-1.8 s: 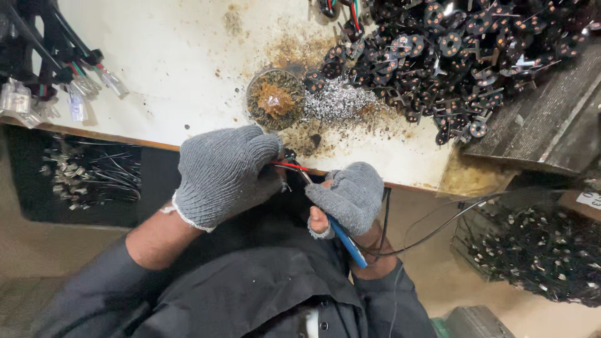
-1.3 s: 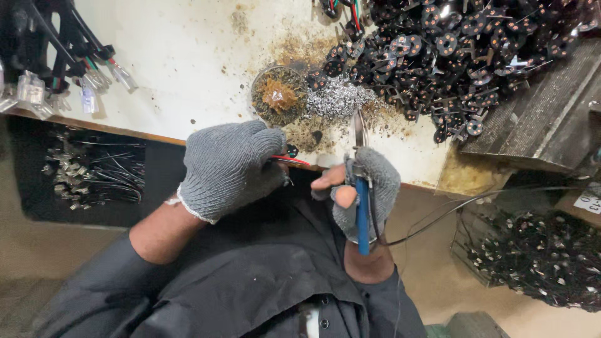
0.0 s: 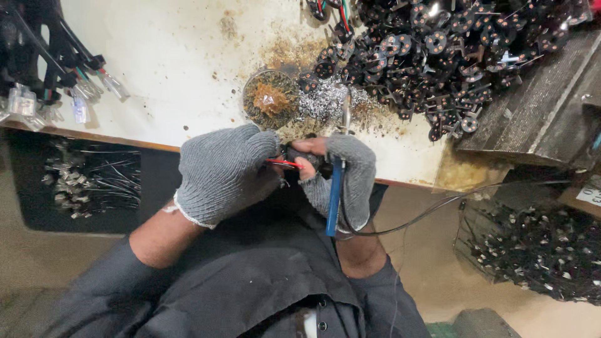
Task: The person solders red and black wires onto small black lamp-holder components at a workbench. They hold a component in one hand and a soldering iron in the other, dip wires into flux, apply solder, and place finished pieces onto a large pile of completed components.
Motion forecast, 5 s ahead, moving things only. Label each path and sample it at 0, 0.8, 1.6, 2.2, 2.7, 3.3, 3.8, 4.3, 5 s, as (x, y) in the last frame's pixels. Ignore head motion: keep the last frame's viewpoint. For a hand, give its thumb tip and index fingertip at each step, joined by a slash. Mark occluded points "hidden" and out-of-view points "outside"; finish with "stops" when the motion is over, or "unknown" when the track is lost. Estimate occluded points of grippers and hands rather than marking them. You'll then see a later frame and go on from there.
blue-handled soldering iron: (338, 174) (363, 177) (345, 182) (358, 179) (349, 171) (348, 172) (348, 172) (345, 179) (321, 179)
wired cable with black lamp holder: (282, 161) (289, 164) (281, 166) (211, 101) (214, 77) (215, 77) (218, 80) (235, 150) (277, 155)
left hand: (277, 170)/(265, 158) (283, 177)/(277, 169) (278, 183)/(274, 172) (231, 129)/(218, 132) (234, 104)/(218, 103) (231, 107)/(221, 101) (238, 109)/(223, 104) (245, 184)/(230, 172) (270, 173)/(260, 167)
right hand: (295, 165)/(319, 149) (312, 164)/(343, 152) (299, 180)/(326, 172) (314, 156)/(322, 156) (310, 152)/(338, 146) (309, 150)/(335, 148) (310, 149)/(319, 150) (295, 165)/(315, 159) (286, 164)/(292, 150)

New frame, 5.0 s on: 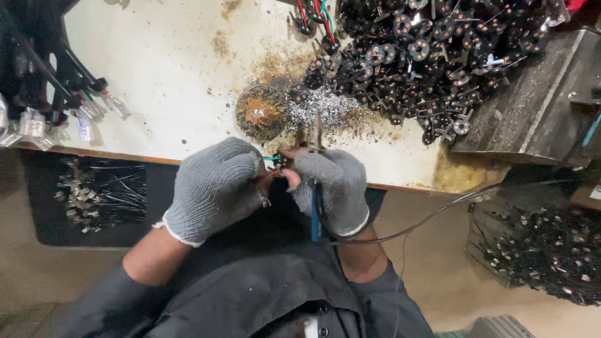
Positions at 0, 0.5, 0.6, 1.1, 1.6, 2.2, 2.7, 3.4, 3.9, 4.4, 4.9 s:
blue-handled soldering iron: (316, 186) (317, 183) (318, 183) (318, 184) (330, 217) (326, 219) (328, 218) (329, 219) (331, 219) (333, 213) (338, 198)
left hand: (267, 182)/(256, 176) (270, 179)/(259, 167) (270, 174)/(261, 165) (273, 170)/(260, 168) (273, 169)/(260, 169) (273, 167)/(262, 166) (274, 170)/(262, 169) (275, 171)/(263, 169) (274, 176)/(262, 172) (274, 170)/(261, 171) (273, 164)/(260, 168)
right hand: (281, 172)/(287, 159) (279, 174)/(288, 156) (280, 175)/(288, 156) (280, 176)/(287, 157) (301, 209)/(308, 190) (302, 202)/(303, 189) (306, 204)/(306, 190) (306, 206)/(305, 192) (306, 204)/(308, 189) (309, 199)/(313, 185) (309, 188)/(321, 165)

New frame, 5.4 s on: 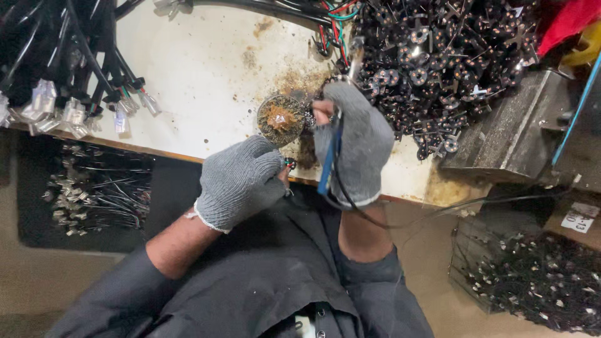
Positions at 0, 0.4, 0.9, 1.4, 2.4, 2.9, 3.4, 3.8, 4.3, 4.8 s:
blue-handled soldering iron: (336, 136) (335, 176) (317, 186) (340, 179) (336, 179) (336, 183) (334, 181) (370, 217) (350, 221) (340, 232)
round black lamp holder: hidden (308, 159) (314, 147) (318, 147) (316, 149) (308, 156) stops
black cable with red, green and white wires: hidden hidden hidden hidden hidden (75, 60) (51, 48) (272, 199) (290, 208) (286, 203)
left hand: (286, 167)/(276, 169) (286, 170)/(276, 170) (285, 171)/(278, 168) (284, 170)/(275, 168) (355, 111)/(375, 46) (87, 74)/(80, 55) (68, 65)/(60, 44) (243, 217)/(246, 203) (289, 214)/(285, 202) (280, 209)/(278, 199)
right hand: (317, 113)/(335, 97) (317, 154)/(323, 145) (313, 169)/(304, 162) (313, 156)/(327, 156) (323, 152)/(321, 147) (311, 161)/(320, 155) (309, 161)/(318, 158) (322, 199)/(328, 183) (295, 207)/(299, 201) (295, 219)/(301, 210)

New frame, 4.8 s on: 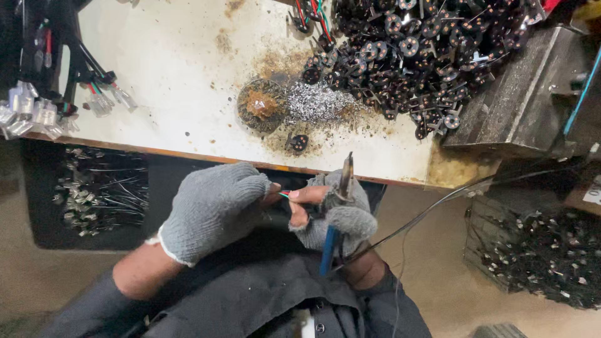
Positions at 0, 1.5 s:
blue-handled soldering iron: (335, 221) (353, 183)
black cable with red, green and white wires: (277, 193) (243, 182)
left hand: (271, 200)/(269, 190) (257, 177)/(248, 174)
right hand: (287, 209)/(293, 200) (306, 170)/(348, 157)

